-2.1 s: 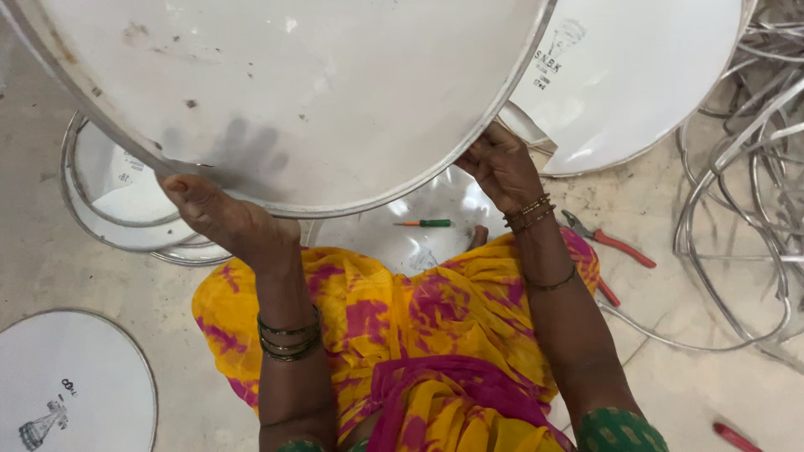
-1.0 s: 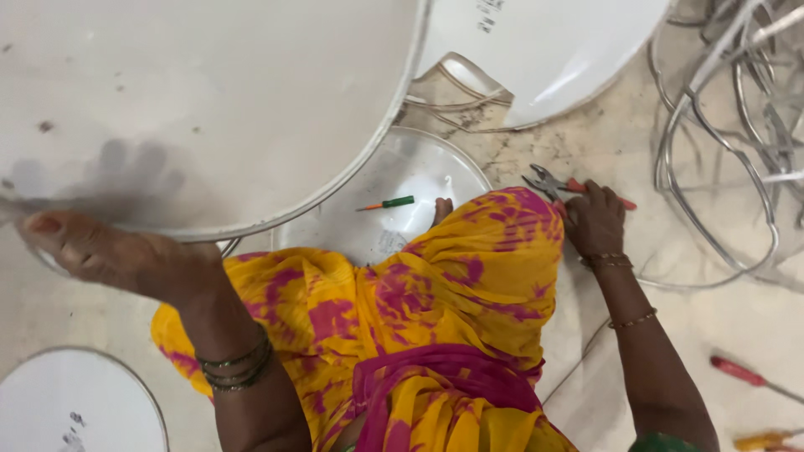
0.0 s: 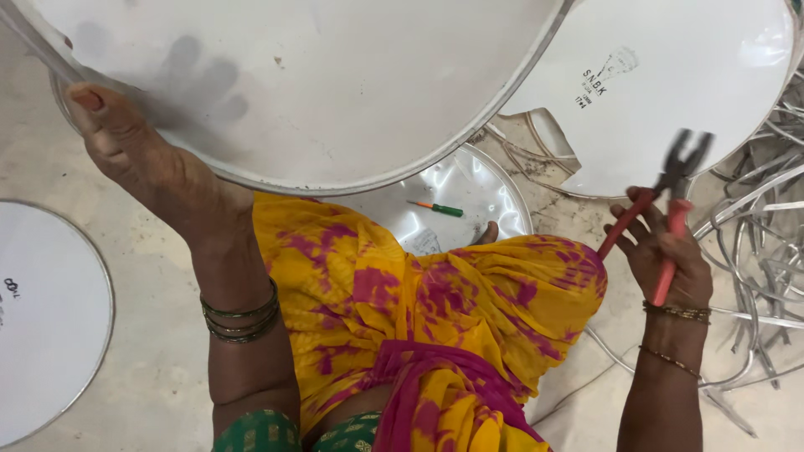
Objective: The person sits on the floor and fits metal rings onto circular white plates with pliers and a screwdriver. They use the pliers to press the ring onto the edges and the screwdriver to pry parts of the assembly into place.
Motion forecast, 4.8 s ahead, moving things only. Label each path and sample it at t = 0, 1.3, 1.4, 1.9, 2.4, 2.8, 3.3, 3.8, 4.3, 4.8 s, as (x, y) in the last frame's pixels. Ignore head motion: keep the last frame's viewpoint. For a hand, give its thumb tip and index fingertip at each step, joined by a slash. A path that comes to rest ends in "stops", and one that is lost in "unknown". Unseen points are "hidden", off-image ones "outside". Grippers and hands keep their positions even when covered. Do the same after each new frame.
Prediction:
large white round plate with metal rim: (301, 56) (325, 82) (313, 77) (266, 59) (498, 25) (615, 5) (585, 194) outside (349, 54) (469, 97)
red-handled pliers: (663, 207) (484, 195) (475, 185) (445, 178) (476, 155) (481, 147) (472, 147) (463, 148) (456, 197) (444, 241)
left hand: (112, 114)/(122, 67) (80, 109)/(90, 58) (78, 107)/(92, 70) outside (387, 55)/outside (481, 108)/(516, 59) (560, 251)/(587, 236) unknown
right hand: (658, 240)/(652, 202) (503, 223)/(492, 206) (488, 227)/(484, 203) (444, 217)/(455, 214) (467, 187)/(470, 191) (473, 176)/(475, 184) (482, 177)/(483, 179) (455, 196)/(457, 172) (454, 250)/(446, 216) (447, 265)/(440, 224)

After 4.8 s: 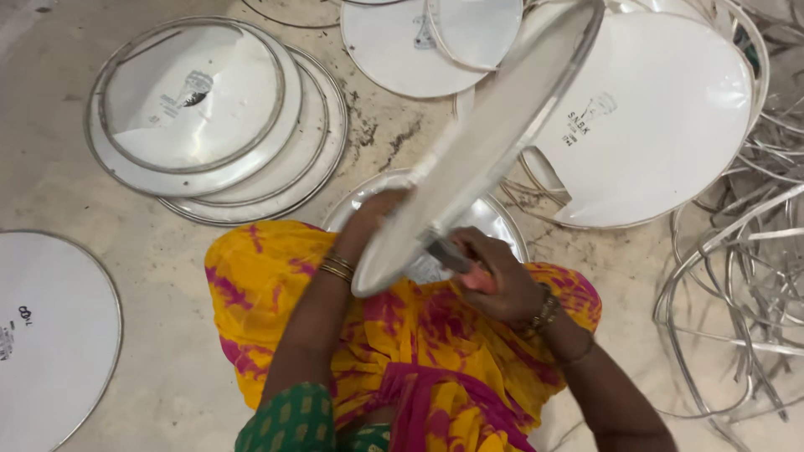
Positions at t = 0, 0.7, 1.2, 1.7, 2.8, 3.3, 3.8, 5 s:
large white round plate with metal rim: (484, 144) (573, 189) (425, 61) (388, 107) (326, 61) (568, 233) (407, 57) (354, 74)
red-handled pliers: (461, 264) (471, 212) (475, 189) (473, 239) (460, 221) (471, 208) (482, 194) (487, 226)
left hand: (409, 205)/(407, 206) (490, 242)/(510, 219) (309, 39)/(297, 22) (264, 119)/(261, 94) (174, 51)/(185, 62) (570, 303)/(568, 286) unknown
right hand: (461, 289)/(456, 250) (478, 208)/(481, 225) (470, 221)/(475, 227) (469, 283)/(474, 263) (463, 253)/(468, 252) (467, 215)/(467, 224) (473, 235)/(478, 228) (489, 250)/(492, 237)

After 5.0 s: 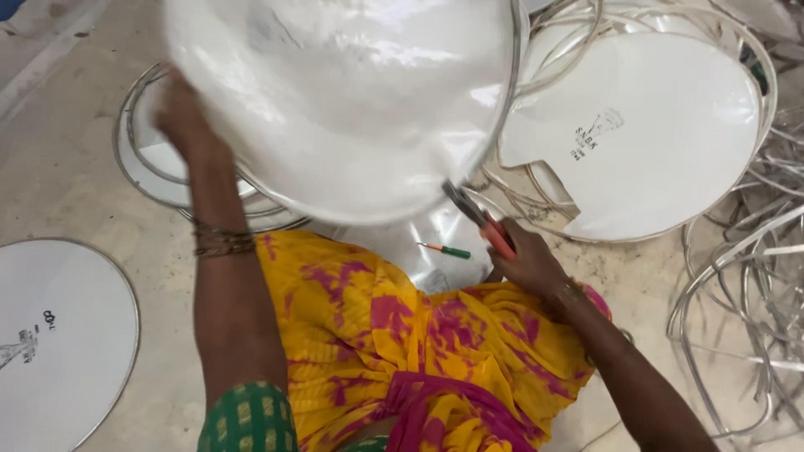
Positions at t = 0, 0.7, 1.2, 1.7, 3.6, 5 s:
large white round plate with metal rim: (345, 75) (569, 209) (367, 53) (473, 132) (339, 49) (326, 78)
red-handled pliers: (484, 222) (477, 205) (473, 192) (446, 250) (474, 190) (468, 206)
left hand: (188, 77)/(198, 70) (536, 286)/(535, 267) (187, 14)/(187, 6) (376, 165)/(382, 164) outside (174, 107)/(197, 99)
right hand: (486, 246)/(490, 233) (470, 199)/(475, 207) (469, 234)/(474, 223) (438, 279)/(437, 240) (471, 230)/(478, 213) (475, 234)/(483, 221)

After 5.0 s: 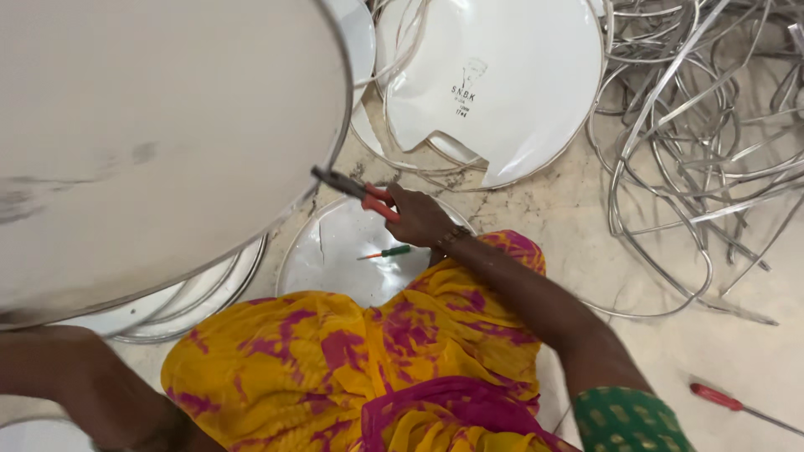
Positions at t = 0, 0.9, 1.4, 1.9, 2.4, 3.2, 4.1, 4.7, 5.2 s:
large white round plate with metal rim: (144, 144) (171, 89) (136, 141) (255, 220) (237, 214) (257, 269) (276, 309) (231, 246) (229, 238)
red-handled pliers: (363, 195) (377, 158) (391, 154) (376, 163) (314, 125) (364, 180) (385, 261) (290, 168) (314, 163)
left hand: outside/(22, 227) outside/(28, 147) (105, 246)/(117, 239) (276, 177)/(247, 151) (219, 139)/(196, 162) (252, 253)/(210, 280) (247, 290)/(218, 300) (223, 202)/(184, 238) (212, 194)/(178, 237)
right hand: (381, 216)/(385, 200) (391, 197)/(400, 185) (432, 187)/(439, 157) (458, 150)/(464, 127) (396, 115)/(362, 84) (487, 136)/(411, 100) (448, 238)/(385, 246) (424, 145)/(363, 92) (388, 158)/(371, 124)

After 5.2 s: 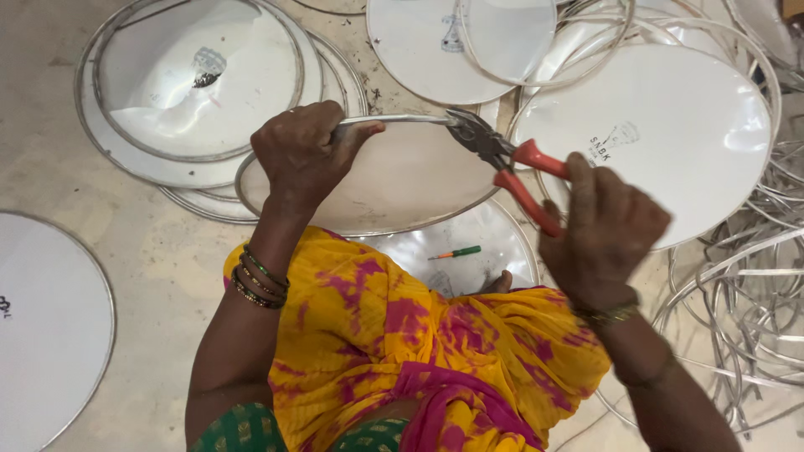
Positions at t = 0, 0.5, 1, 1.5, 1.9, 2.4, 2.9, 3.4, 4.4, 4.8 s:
large white round plate with metal rim: (374, 176) (396, 177) (403, 186) (411, 184) (411, 187) (414, 187) (417, 196) (434, 226) (433, 236) (433, 237)
red-handled pliers: (513, 163) (383, 207) (418, 247) (427, 249) (425, 250) (466, 237) (529, 268) (614, 286) (621, 248) (616, 237)
left hand: (381, 128)/(327, 147) (322, 136)/(289, 161) (368, 133)/(329, 154) (375, 132)/(336, 152) (379, 135)/(339, 156) (375, 138)/(338, 156) (378, 141)/(341, 156) (426, 191)/(377, 188) (443, 209)/(391, 207) (446, 207)/(396, 211)
right hand: (551, 191)/(575, 160) (514, 180)/(505, 176) (401, 250)/(414, 255) (404, 254)/(392, 264) (401, 240)/(394, 252) (452, 237)/(441, 240) (529, 289)/(520, 266) (581, 336)/(573, 288) (679, 289)/(639, 246) (671, 268)/(645, 254)

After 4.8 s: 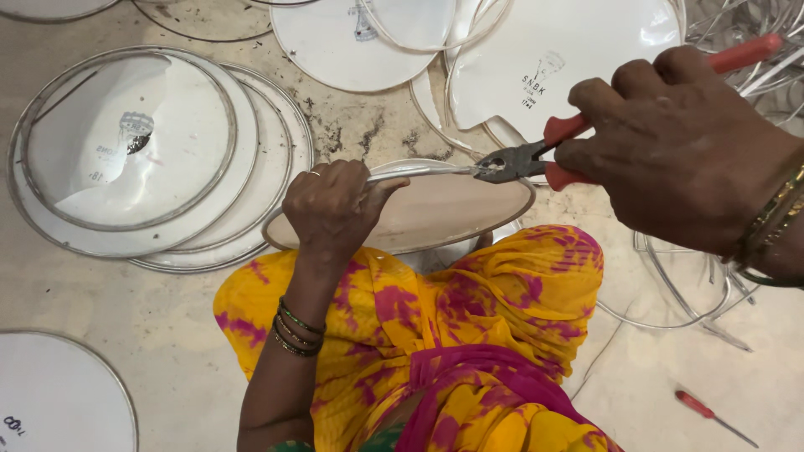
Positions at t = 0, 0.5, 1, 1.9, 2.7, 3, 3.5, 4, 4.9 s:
large white round plate with metal rim: (400, 211) (387, 215) (387, 218) (369, 215) (374, 212) (406, 237) (399, 239) (340, 203) (337, 162)
red-handled pliers: (559, 153) (527, 164) (527, 185) (511, 175) (482, 174) (452, 187) (528, 123) (623, 177) (500, 136)
left hand: (404, 179)/(357, 198) (381, 177)/(333, 192) (371, 194)/(319, 199) (347, 185)/(301, 196) (313, 201)/(276, 216) (278, 222)/(274, 237) (268, 219)/(265, 232) (319, 182)/(269, 205) (374, 101)/(324, 115)
right hand: (623, 169)/(597, 164) (610, 167)/(566, 136) (616, 218)/(579, 135) (560, 220)/(552, 137) (538, 214)/(489, 157) (464, 196)/(446, 212) (510, 176)/(508, 130) (594, 214)/(587, 164) (516, 166)/(505, 148)

